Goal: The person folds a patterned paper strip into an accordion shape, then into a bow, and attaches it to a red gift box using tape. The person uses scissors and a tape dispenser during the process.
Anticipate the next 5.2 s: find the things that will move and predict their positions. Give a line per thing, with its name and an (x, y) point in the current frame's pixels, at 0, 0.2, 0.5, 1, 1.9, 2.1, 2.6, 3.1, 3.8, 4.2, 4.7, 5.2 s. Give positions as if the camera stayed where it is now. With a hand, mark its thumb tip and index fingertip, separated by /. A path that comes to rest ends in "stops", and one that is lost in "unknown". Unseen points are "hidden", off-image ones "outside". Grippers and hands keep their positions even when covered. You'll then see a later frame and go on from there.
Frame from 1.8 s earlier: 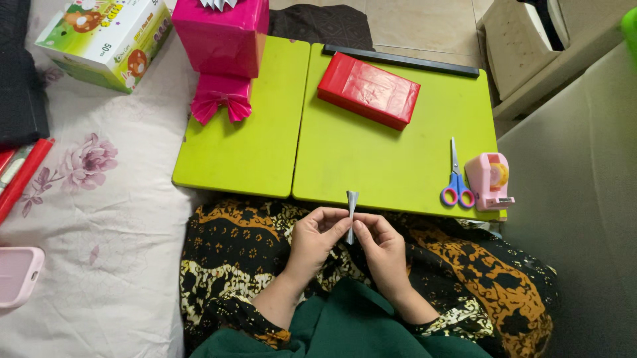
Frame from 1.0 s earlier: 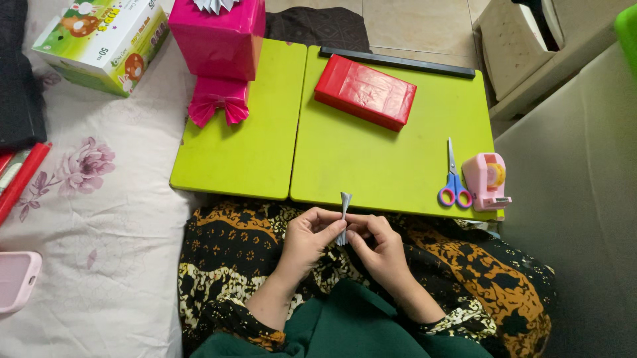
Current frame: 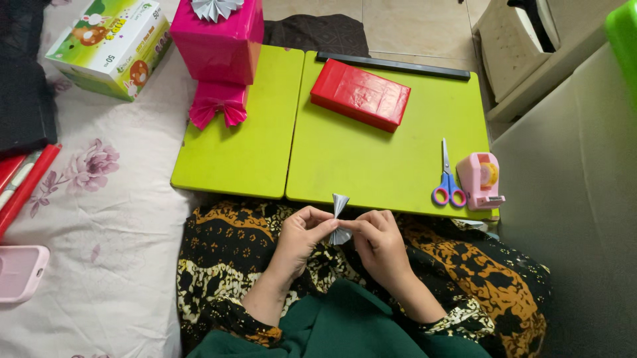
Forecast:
pleated patterned paper strip: (338, 218) (340, 218) (341, 181) (366, 180) (374, 188) (370, 193) (378, 191) (381, 162) (361, 172) (363, 166) stops
red gift box: (360, 93) (360, 93) (360, 93) (364, 93) (349, 146) (345, 153) (353, 151) (370, 171) (368, 163) stops
left hand: (334, 221)/(334, 218) (337, 221)/(336, 218) (336, 183)/(336, 183) (339, 97)/(327, 82) (376, 136)/(350, 114) (368, 142)/(346, 117) (328, 150)/(305, 126) (350, 174)/(341, 150) (349, 170)/(344, 158) (359, 189)/(361, 163) stops
right hand: (357, 233)/(342, 222) (358, 231)/(347, 220) (374, 216)/(374, 197) (383, 195)/(384, 179) (375, 198)/(383, 185) (372, 201)/(375, 186) (387, 196)/(389, 192) (389, 169)/(392, 165) (379, 184)/(378, 172) (377, 180)/(372, 165) (374, 190)/(375, 169) (372, 194)/(374, 171)

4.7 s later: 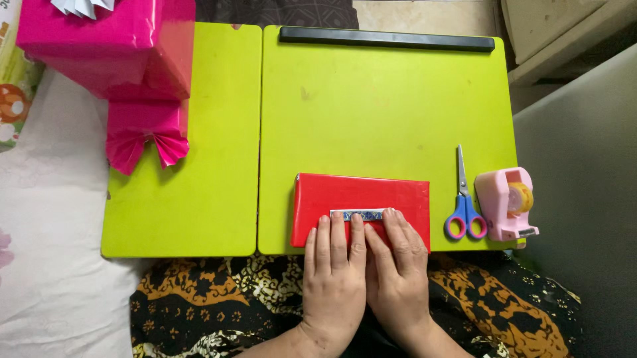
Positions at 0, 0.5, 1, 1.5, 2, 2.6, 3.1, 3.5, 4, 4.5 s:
pleated patterned paper strip: (360, 215) (361, 215) (363, 216) (363, 215) (357, 205) (366, 195) stops
piece of clear tape: hidden hidden hidden hidden hidden hidden hidden (519, 229) (505, 225) (499, 224)
left hand: (355, 254)/(353, 218) (352, 250)/(352, 216) (356, 251)/(354, 218) (356, 246)/(352, 215) (376, 244)/(347, 204) (519, 253)/(556, 177) (525, 246)/(536, 174) (524, 245)/(530, 171) stops
right hand: (371, 249)/(371, 225) (369, 250)/(370, 222) (370, 250)/(372, 223) (371, 250)/(371, 225) (560, 238)/(551, 233) (517, 212)/(508, 212) (535, 221)/(527, 223) (531, 243)/(516, 239) (507, 230)/(506, 247) (500, 226)/(502, 242)

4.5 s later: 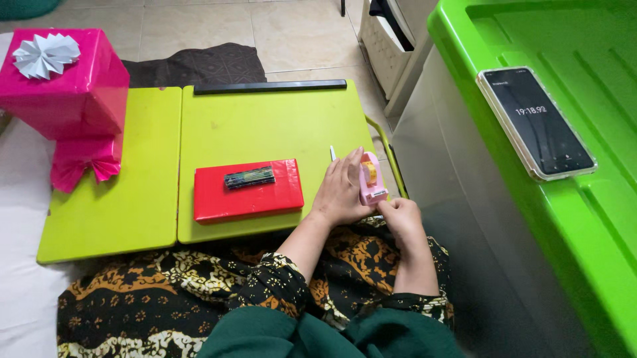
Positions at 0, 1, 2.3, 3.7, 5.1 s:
pleated patterned paper strip: (250, 178) (236, 176) (247, 189) (240, 185) (237, 181)
left hand: (378, 201)/(358, 148) (221, 186)/(212, 160) (247, 209)/(227, 181) (216, 186)/(214, 166) (216, 173)/(214, 169)
right hand: (381, 202)/(386, 215) (246, 183)/(246, 129) (253, 189)/(249, 165) (252, 181)/(251, 150) (251, 179)/(252, 148)

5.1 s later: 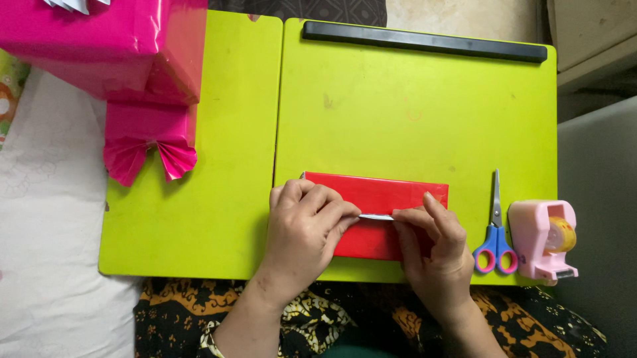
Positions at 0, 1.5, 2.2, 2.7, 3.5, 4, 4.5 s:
pleated patterned paper strip: (370, 216) (377, 224) (368, 247) (342, 229) (391, 234) (387, 235) (385, 240)
left hand: (355, 217)/(354, 212) (361, 225)/(362, 221) (350, 257)/(349, 250) (333, 231)/(334, 228) (373, 243)/(374, 235) (379, 248)/(375, 238) (375, 251)/(362, 244)
right hand: (396, 223)/(429, 199) (410, 248)/(431, 206) (403, 252)/(426, 216) (406, 249)/(424, 234) (392, 255)/(422, 236) (389, 247)/(415, 230) (395, 252)/(417, 232)

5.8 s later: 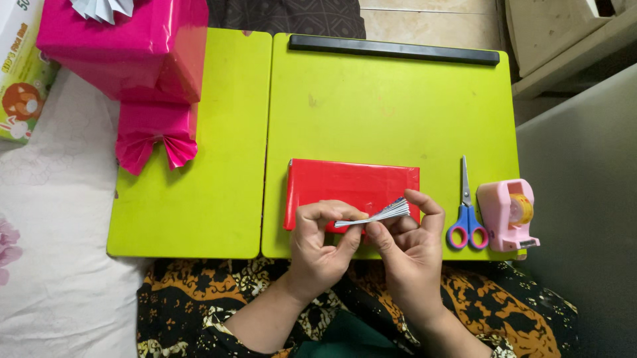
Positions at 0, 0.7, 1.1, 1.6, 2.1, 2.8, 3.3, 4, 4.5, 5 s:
pleated patterned paper strip: (372, 218) (373, 225) (363, 209) (367, 215) (365, 224) (361, 212) (354, 208) (366, 215) (364, 217) (361, 201)
piece of clear tape: (369, 216) (373, 223) (360, 208) (367, 213) (369, 213) (364, 206) (355, 205) (369, 209) (369, 212) (363, 198)
left hand: (360, 229)/(335, 215) (362, 233)/(340, 217) (352, 217)/(324, 203) (355, 223)/(331, 209) (358, 231)/(337, 220) (352, 221)/(334, 198) (343, 217)/(323, 192) (351, 223)/(336, 200) (351, 224)/(338, 204) (348, 204)/(341, 184)
right hand: (376, 228)/(404, 192) (377, 228)/(401, 191) (388, 225)/(402, 190) (381, 235)/(398, 222) (374, 226)/(377, 218) (392, 218)/(392, 199) (377, 222)/(394, 200) (371, 222)/(376, 221) (368, 223)/(382, 208) (381, 206)/(380, 193)

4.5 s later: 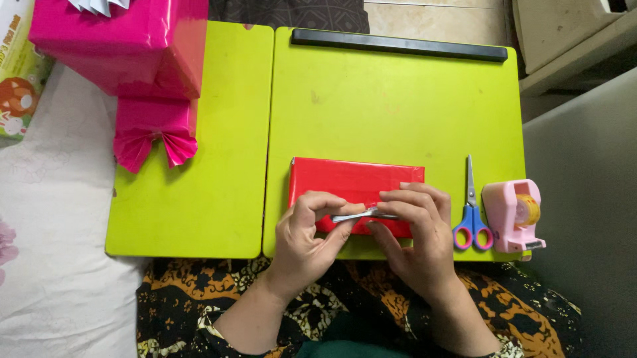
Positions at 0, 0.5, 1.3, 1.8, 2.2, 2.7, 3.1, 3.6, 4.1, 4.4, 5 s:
pleated patterned paper strip: (365, 214) (363, 197) (358, 193) (360, 191) (360, 193) (361, 192) (361, 195) (361, 197) (357, 197) (351, 198) (349, 200)
piece of clear tape: (371, 209) (365, 194) (359, 190) (360, 187) (360, 189) (361, 188) (361, 192) (360, 194) hidden hidden hidden
left hand: (352, 221)/(339, 201) (349, 200)/(342, 180) (334, 198)/(336, 189) (331, 201)/(336, 186) (333, 201)/(336, 185) (336, 199)/(339, 185) (331, 198)/(339, 186) (328, 198)/(337, 189) (328, 198)/(336, 191) (325, 202)/(336, 191) (325, 203)/(335, 191)
right hand: (369, 220)/(384, 205) (383, 202)/(382, 189) (383, 199)/(377, 185) (386, 200)/(384, 188) (387, 202)/(383, 187) (389, 203)/(385, 187) (385, 217)/(367, 202) (387, 215)/(366, 203) (373, 210)/(373, 190) (364, 204)/(365, 192) (358, 204)/(360, 196)

